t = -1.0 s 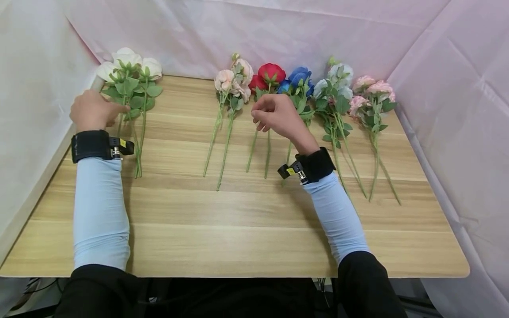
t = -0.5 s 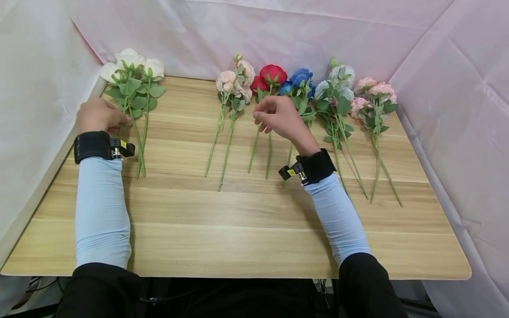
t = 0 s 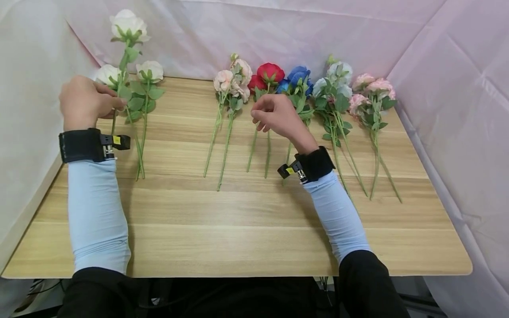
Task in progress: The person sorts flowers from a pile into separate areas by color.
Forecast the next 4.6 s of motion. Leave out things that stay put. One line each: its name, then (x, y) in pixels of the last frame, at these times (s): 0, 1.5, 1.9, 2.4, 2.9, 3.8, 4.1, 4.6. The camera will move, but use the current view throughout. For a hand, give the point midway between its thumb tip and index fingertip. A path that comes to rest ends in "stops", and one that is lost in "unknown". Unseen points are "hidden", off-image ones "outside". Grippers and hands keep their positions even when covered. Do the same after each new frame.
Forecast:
white rose: (121, 81) (251, 92) (252, 90) (250, 90) (240, 92) (194, 107) stops
left hand: (119, 99) (244, 130) (247, 129) (249, 128) (189, 85) (140, 73) (142, 74) (150, 78)
right hand: (251, 112) (242, 108) (244, 107) (246, 107) (236, 108) (193, 112) (193, 114) (202, 97)

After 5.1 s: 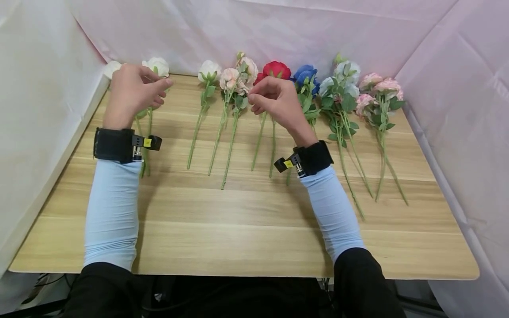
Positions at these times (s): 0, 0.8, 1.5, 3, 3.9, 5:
white rose: (138, 118) (133, 105) (124, 94) (247, 90) (271, 83) (203, 94)
left hand: (165, 80) (131, 114) (126, 102) (243, 110) (232, 94) (126, 57)
right hand: (249, 95) (249, 95) (248, 96) (240, 104) (266, 91) (198, 94)

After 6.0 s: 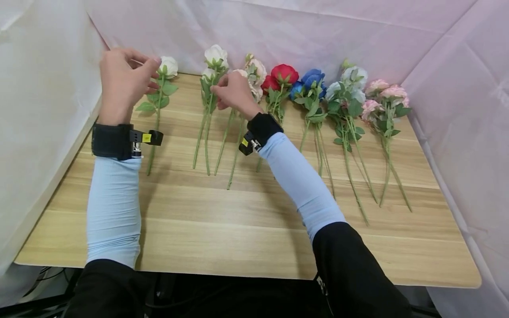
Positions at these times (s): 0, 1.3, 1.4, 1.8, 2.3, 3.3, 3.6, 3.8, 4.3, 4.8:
white rose: (212, 99) (228, 100) stops
white rose: (159, 109) (159, 109) (159, 109) (161, 107) (155, 104) (224, 90) (258, 94) (264, 95) (268, 96) (267, 98)
left hand: (157, 60) (158, 104) (158, 109) (153, 114) (147, 108) (223, 98) (253, 110) (261, 112) (265, 113) (250, 93)
right hand: (212, 92) (268, 97) (267, 97) (266, 98) (267, 98) (261, 100) (259, 97) (262, 98) stops

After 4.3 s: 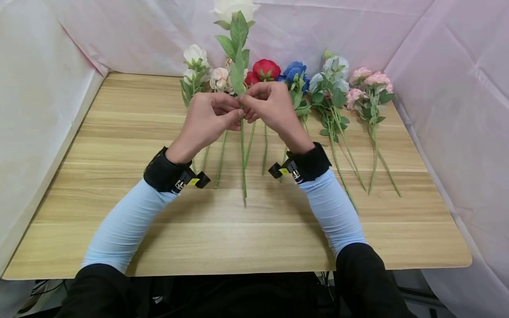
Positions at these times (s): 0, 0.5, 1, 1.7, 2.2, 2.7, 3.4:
white rose: (241, 92) (241, 95) (193, 100) (168, 112) (171, 115) stops
left hand: (242, 110) (224, 90) (129, 62) (114, 58) (120, 59) (128, 61) (148, 64)
right hand: (240, 98) (239, 97) (191, 100) (168, 103) (169, 109) (175, 107) (242, 103)

